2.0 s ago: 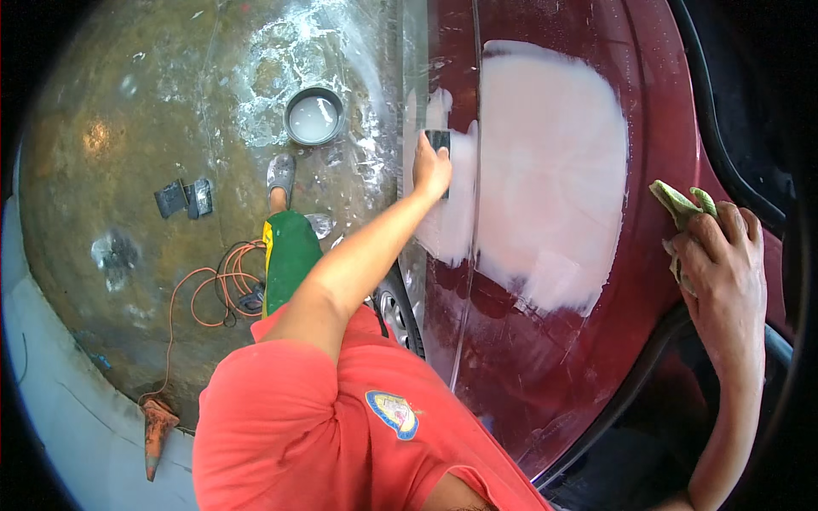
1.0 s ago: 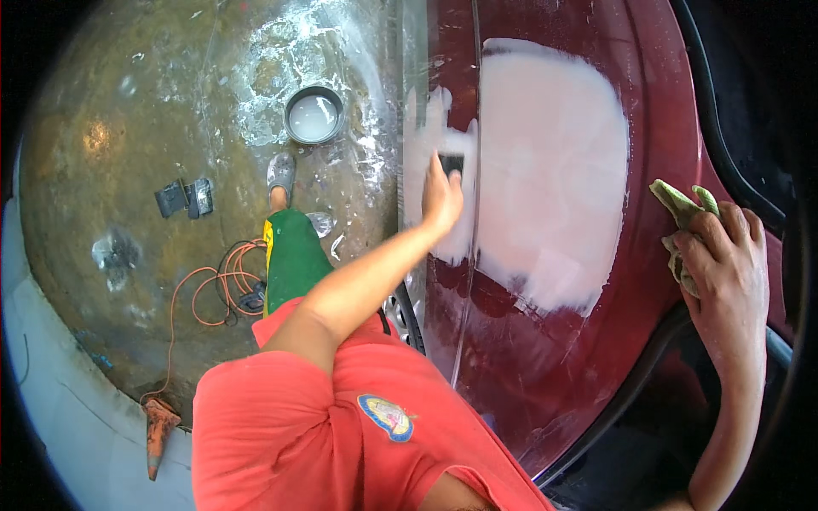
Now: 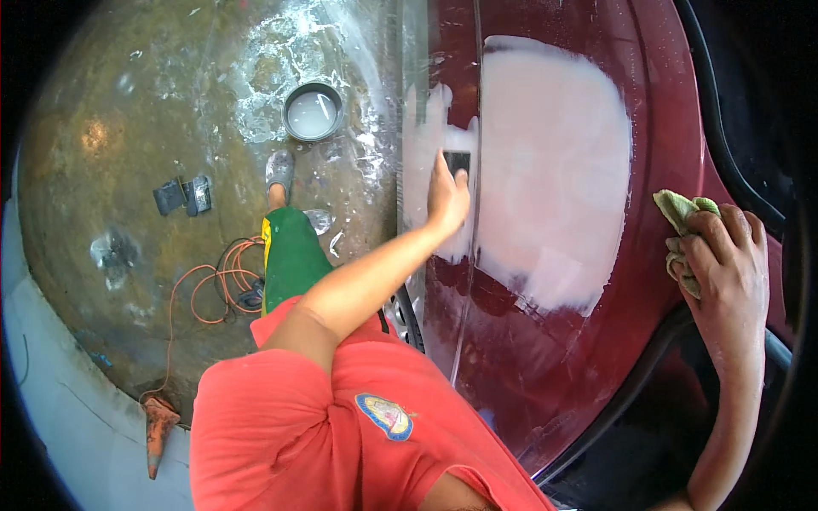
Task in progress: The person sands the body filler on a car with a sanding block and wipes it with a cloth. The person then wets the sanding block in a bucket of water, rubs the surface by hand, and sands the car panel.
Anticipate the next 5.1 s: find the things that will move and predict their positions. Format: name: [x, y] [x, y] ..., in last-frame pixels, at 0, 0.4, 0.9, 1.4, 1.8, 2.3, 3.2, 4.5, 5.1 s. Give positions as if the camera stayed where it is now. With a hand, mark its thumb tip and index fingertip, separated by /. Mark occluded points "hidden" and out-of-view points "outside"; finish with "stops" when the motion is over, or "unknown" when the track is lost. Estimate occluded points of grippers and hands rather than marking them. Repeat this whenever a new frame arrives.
black sanding block: [459, 172] [445, 155] [459, 180] [440, 158] [440, 151] [450, 172] [450, 154] [459, 161] [464, 175]
left hand: [463, 170]/[437, 149] [450, 151]/[424, 133] [463, 179]/[437, 158] [445, 152]/[420, 135] [444, 146]/[420, 130] [453, 170]/[428, 147] [454, 152]/[428, 132] [464, 158]/[437, 138] [468, 173]/[442, 148]

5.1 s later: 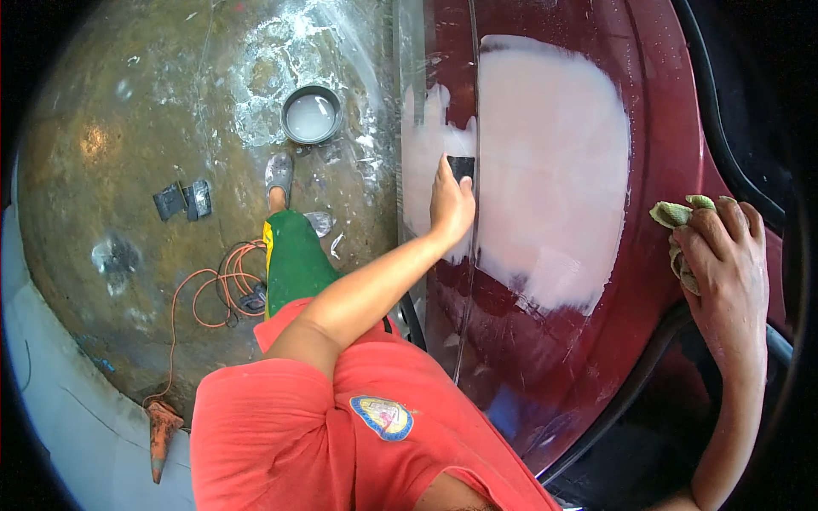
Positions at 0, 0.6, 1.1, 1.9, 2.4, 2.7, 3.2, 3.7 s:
black sanding block: [463, 176] [456, 159] [450, 148] [309, 171] [281, 180] [300, 238] [307, 135] [295, 51]
yellow-green cloth: [677, 221] [672, 214] [675, 219] [534, 190] [324, 216] [345, 250] [339, 152] hidden
left hand: [467, 174]/[441, 150] [460, 158]/[432, 136] [455, 147]/[430, 130] [328, 141]/[333, 140] [311, 170]/[316, 166] [328, 239]/[341, 234] [337, 145]/[349, 140] [290, 81]/[292, 75]
right hand: [690, 258]/[690, 229] [685, 252]/[683, 222] [688, 254]/[684, 228] [526, 204]/[544, 174] [360, 208]/[353, 199] [386, 261]/[368, 228] [318, 264]/[320, 260] [287, 367]/[306, 331]

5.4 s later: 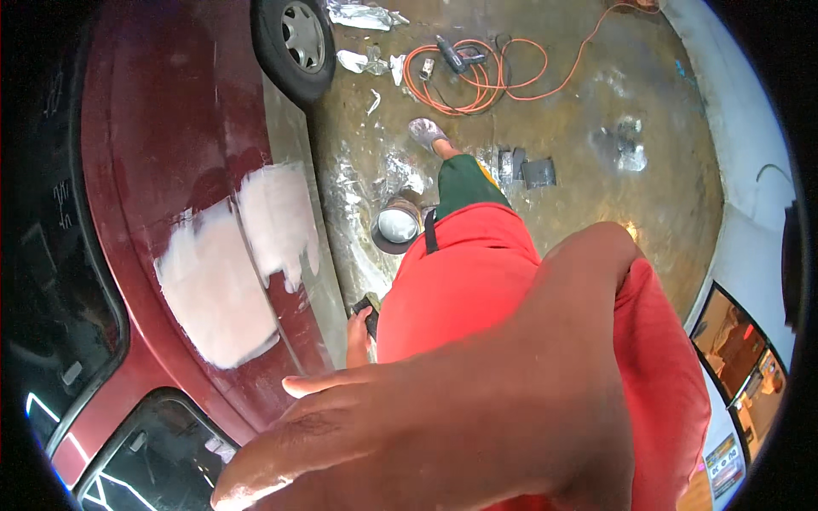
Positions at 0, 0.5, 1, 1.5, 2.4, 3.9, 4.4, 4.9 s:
black sanding block: [367, 316] [372, 301] [376, 287] [367, 280] [418, 183] [517, 176] [504, 169] [531, 162]
yellow-green cloth: [372, 300] hidden hidden hidden hidden [485, 183] [478, 177] [513, 169]
left hand: [368, 304]/[369, 302] [378, 291]/[379, 289] [377, 274]/[379, 272] [368, 268]/[369, 266] [406, 157]/[408, 152] [488, 170]/[485, 171] [493, 174]/[489, 176] [512, 173]/[488, 143]
right hand: outside/[273, 505] outside/[259, 426] [369, 294]/[320, 226] [532, 183]/[543, 174] [418, 185]/[411, 151] [514, 159]/[494, 140] [503, 195]/[498, 144] [534, 145]/[508, 144]

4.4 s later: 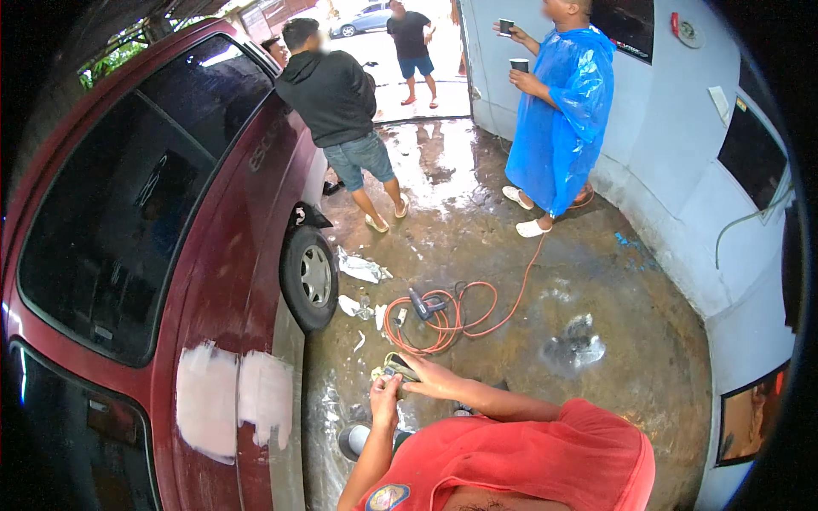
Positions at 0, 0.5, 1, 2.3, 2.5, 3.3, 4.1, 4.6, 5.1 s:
black sanding block: [404, 369] [423, 362] [447, 356] [552, 396] [551, 393] [544, 413] [536, 401] [537, 418] [538, 435]
yellow-green cloth: [386, 376] [408, 368] [432, 366] [541, 401] [541, 396] [535, 416] hidden hidden [526, 440]
left hand: [396, 373]/[395, 375] [398, 366]/[394, 353] [383, 449]/[382, 446] [401, 372]/[407, 370] [405, 385]/[413, 371] [431, 460]/[456, 443] [415, 423]/[480, 402] [504, 455]/[516, 470] [514, 508]/[506, 508]
right hand: [404, 387]/[399, 353] [421, 350]/[407, 353] [442, 341]/[430, 346] [550, 384]/[544, 389] [549, 381]/[544, 387] [543, 401]/[539, 407] [534, 404]/[528, 409] [531, 403]/[527, 410] [538, 422]/[530, 428]

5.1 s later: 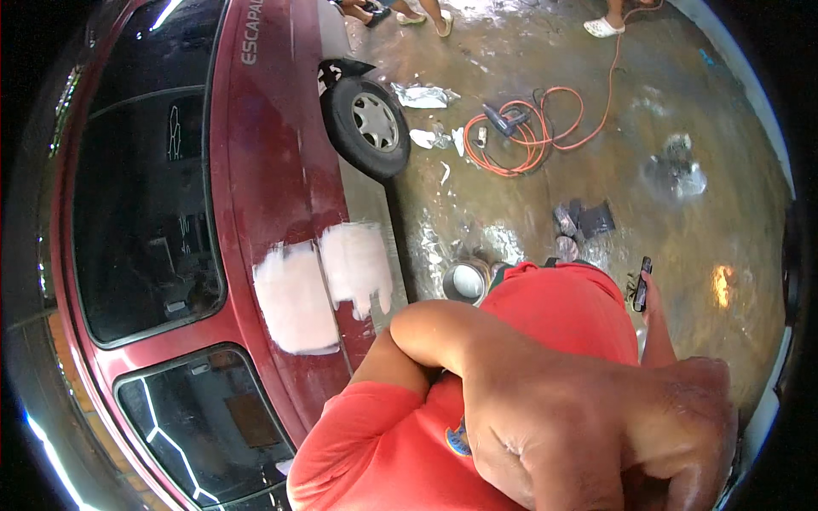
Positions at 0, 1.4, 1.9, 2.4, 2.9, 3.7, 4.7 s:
black sanding block: [642, 285] [554, 199] [460, 304] [413, 350] [411, 380] [374, 355] [362, 311]
yellow-green cloth: [630, 289] [535, 201] [448, 312] [442, 379] [438, 396] [399, 374] [373, 340]
left hand: outside/[558, 489] [481, 208]/[483, 195] [417, 315]/[431, 287] [425, 370]/[427, 359] [418, 383]/[425, 379] [385, 359]/[393, 361] [369, 320]/[373, 320]
right hand: [643, 268]/[635, 274] [542, 194]/[536, 182] [449, 305]/[440, 292] [419, 362]/[402, 337] [420, 386]/[399, 372] [379, 358]/[358, 342] [373, 327]/[346, 298]

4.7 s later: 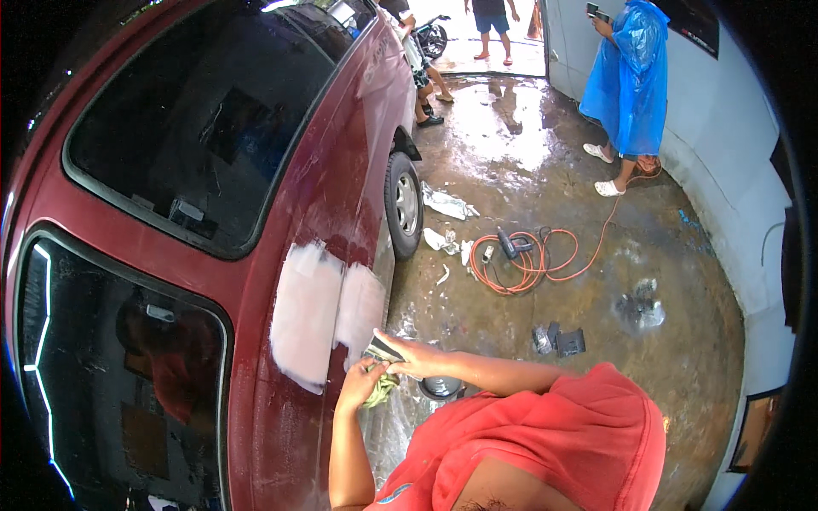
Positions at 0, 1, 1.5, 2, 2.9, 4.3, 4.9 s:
black sanding block: [386, 349] [554, 381] [477, 314] [569, 433] [530, 510] outside outside
yellow-green cloth: [380, 388] [292, 273] [464, 287] [561, 423] [531, 489] outside outside
left hand: [386, 363]/[386, 366] [297, 286]/[301, 274] [459, 289]/[461, 281] [367, 323]/[363, 297] [366, 300]/[367, 265] [358, 360]/[357, 333] [356, 348]/[354, 324]
right hand: [390, 370]/[375, 328] [547, 371]/[555, 364] [474, 304]/[469, 296] [576, 421]/[575, 423] [541, 503]/[541, 503] outside outside

